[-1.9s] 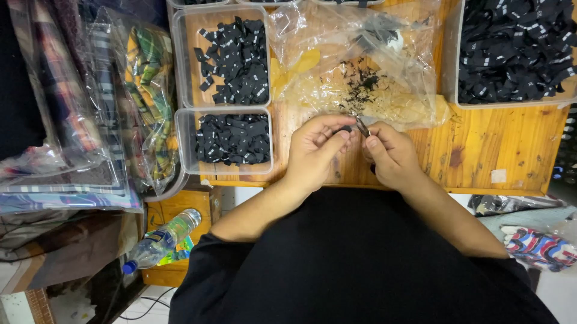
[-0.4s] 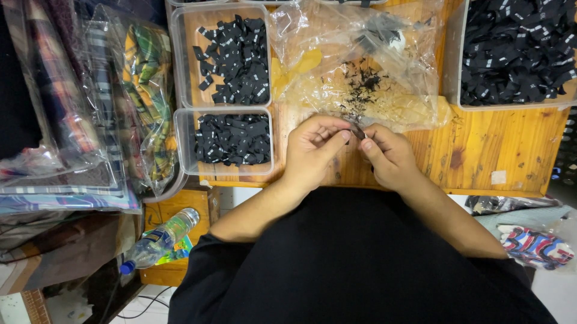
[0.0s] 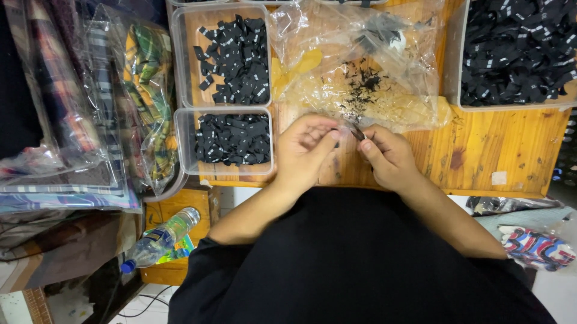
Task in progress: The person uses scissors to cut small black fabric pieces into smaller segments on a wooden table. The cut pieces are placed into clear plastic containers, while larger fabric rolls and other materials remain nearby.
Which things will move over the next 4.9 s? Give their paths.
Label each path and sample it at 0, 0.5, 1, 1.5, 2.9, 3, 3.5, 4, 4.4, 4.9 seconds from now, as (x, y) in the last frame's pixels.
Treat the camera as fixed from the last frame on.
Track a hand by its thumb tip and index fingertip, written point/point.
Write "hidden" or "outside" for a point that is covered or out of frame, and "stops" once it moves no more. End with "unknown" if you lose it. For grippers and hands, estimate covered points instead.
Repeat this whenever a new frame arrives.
small metal thread snips: (357, 132) (364, 131) (356, 135) (381, 139) (443, 135) (434, 133) (420, 133) (399, 146) (414, 123) (414, 116)
small black fabric label: (339, 130) (237, 125) (226, 151) (234, 143) hidden hidden hidden hidden hidden hidden
small black fabric label: hidden hidden hidden hidden hidden hidden hidden (364, 153) (382, 129) (378, 109)
left hand: (339, 130)/(336, 119) (237, 129)/(230, 123) (216, 150)/(221, 139) (232, 147)/(232, 136) (375, 165)/(384, 156) (368, 168)/(380, 156) (362, 166)/(364, 155) (362, 159)/(364, 150) (378, 133)/(382, 125) (371, 109)/(379, 98)
right hand: (364, 137)/(355, 146) (368, 138)/(357, 145) (362, 147)/(358, 153) (386, 148)/(378, 152) (428, 137)/(426, 141) (418, 134)/(417, 138) (402, 134)/(404, 141) (371, 152)/(375, 140) (390, 127)/(392, 120) (389, 112)/(390, 104)

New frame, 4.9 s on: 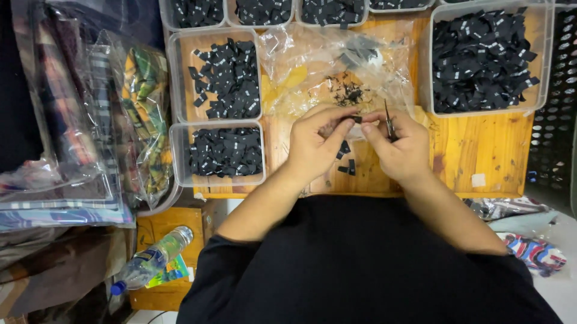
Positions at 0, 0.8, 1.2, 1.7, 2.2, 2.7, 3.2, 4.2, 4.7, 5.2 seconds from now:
small metal thread snips: (389, 124) (370, 120) (350, 116) (351, 120) (352, 122) (351, 122) (352, 123) (358, 114) (376, 129) (374, 124)
small black fabric label: (356, 119) (344, 108) (340, 109) (342, 113) (344, 115) (343, 115) (344, 115) (343, 111) (335, 112) (349, 124)
left hand: (350, 119)/(356, 108) (336, 109)/(340, 102) (336, 112)/(338, 106) (340, 116)/(343, 111) (341, 116)/(344, 114) (341, 116)/(344, 114) (341, 115)/(343, 114) (339, 114)/(344, 106) (341, 116)/(344, 101) (345, 122)/(338, 114)
right hand: (367, 122)/(368, 115) (354, 117)/(353, 114) (357, 123)/(348, 126) (358, 127)/(353, 131) (358, 127)/(355, 133) (359, 128)/(357, 136) (358, 128)/(356, 135) (365, 123)/(360, 130) (359, 133)/(358, 123) (354, 126)/(353, 120)

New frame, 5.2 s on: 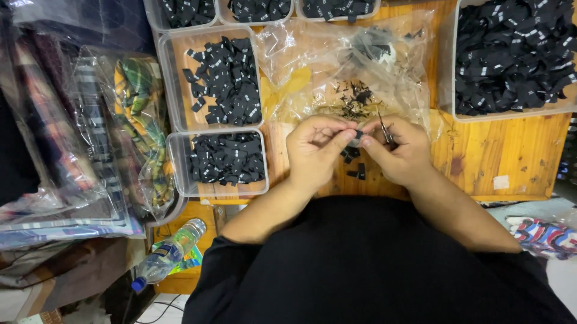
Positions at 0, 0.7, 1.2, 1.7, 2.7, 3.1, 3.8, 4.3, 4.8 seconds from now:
small metal thread snips: (386, 132) (392, 131) (379, 133) (358, 132) stops
small black fabric label: (358, 134) (363, 131) (344, 121) (344, 123) (347, 127) stops
left hand: (353, 133)/(346, 126) (363, 132)/(365, 122) (339, 125)/(341, 115) (338, 126)/(340, 118) (345, 129)/(346, 121) (345, 128)/(345, 121) (345, 129)/(345, 124) (347, 131)/(349, 127) (350, 129)/(350, 122)
right hand: (363, 134)/(362, 128) (368, 127)/(368, 123) (386, 138)/(363, 141) (366, 139)/(358, 150) (358, 133)/(355, 144) (359, 133)/(356, 146) stops

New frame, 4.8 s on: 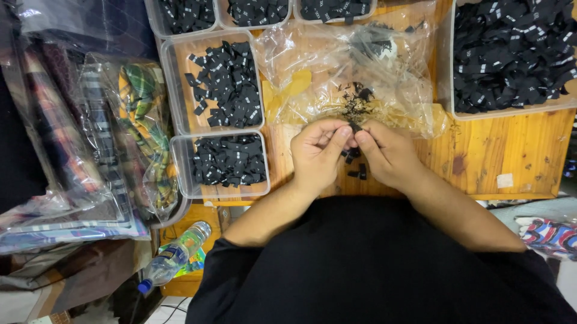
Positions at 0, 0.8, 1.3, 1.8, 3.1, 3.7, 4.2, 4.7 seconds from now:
small metal thread snips: (356, 129) (393, 128) (391, 144) (384, 156) (401, 152) (390, 147) (382, 145) (386, 145)
small black fabric label: (350, 126) (338, 145) (253, 152) (195, 51) hidden hidden hidden hidden
small black fabric label: hidden hidden hidden hidden (350, 151) (350, 163) (356, 140) (351, 132)
left hand: (348, 129)/(349, 122) (338, 151)/(340, 136) (254, 160)/(251, 148) (188, 60)/(185, 51) (341, 160)/(347, 154) (348, 165)/(352, 161) (353, 145)/(357, 134) (350, 135)/(352, 129)
right hand: (359, 128)/(355, 143) (397, 135)/(378, 141) (394, 154)/(377, 149) (371, 165)/(368, 152) (381, 150)/(380, 140) (368, 145)/(369, 139) (365, 142)/(365, 142) (367, 141)/(363, 138)

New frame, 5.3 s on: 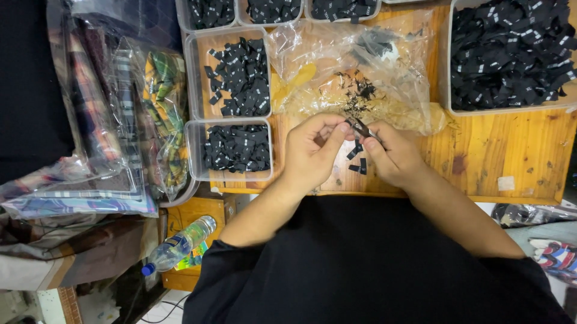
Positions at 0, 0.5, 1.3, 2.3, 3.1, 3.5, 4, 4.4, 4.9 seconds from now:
small metal thread snips: (361, 127) (357, 131) (356, 133) (357, 133) (357, 136) (356, 134) (358, 128) (377, 123) (384, 124)
left hand: (346, 126)/(351, 121) (345, 127)/(345, 122) (348, 128)/(349, 127) (347, 128)/(349, 128) (347, 132)/(348, 132) (349, 132)/(348, 132) (346, 130)/(348, 126) (345, 126)/(349, 111) (339, 127)/(340, 114)
right hand: (368, 136)/(359, 138) (363, 137)/(357, 143) (363, 136)/(359, 144) (362, 137)/(359, 145) (357, 141)/(355, 148) (360, 139)/(358, 147) (366, 134)/(359, 143) (380, 131)/(367, 139) (386, 134)/(371, 135)

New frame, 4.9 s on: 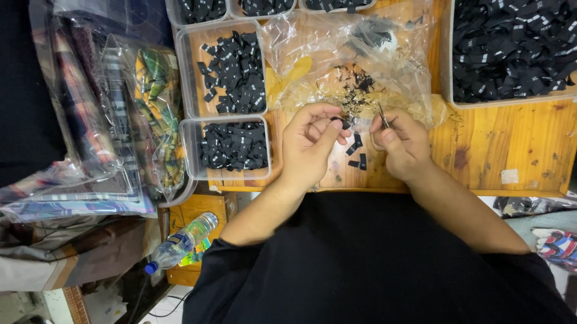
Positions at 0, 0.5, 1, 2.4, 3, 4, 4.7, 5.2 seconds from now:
small metal thread snips: (383, 119) (385, 128) (387, 128) (355, 128) stops
small black fabric label: (341, 122) (356, 127) (362, 129) (346, 124) stops
left hand: (337, 123)/(337, 110) (349, 127)/(351, 117) (353, 130)/(359, 125) (344, 126)/(344, 120) (344, 129)/(344, 122) (344, 130)/(343, 123) (351, 131)/(350, 127) (350, 130)/(349, 126)
right hand: (385, 129)/(371, 130) (363, 131)/(362, 122) (365, 132)/(364, 124) (358, 133)/(351, 141) (361, 134)/(354, 143) stops

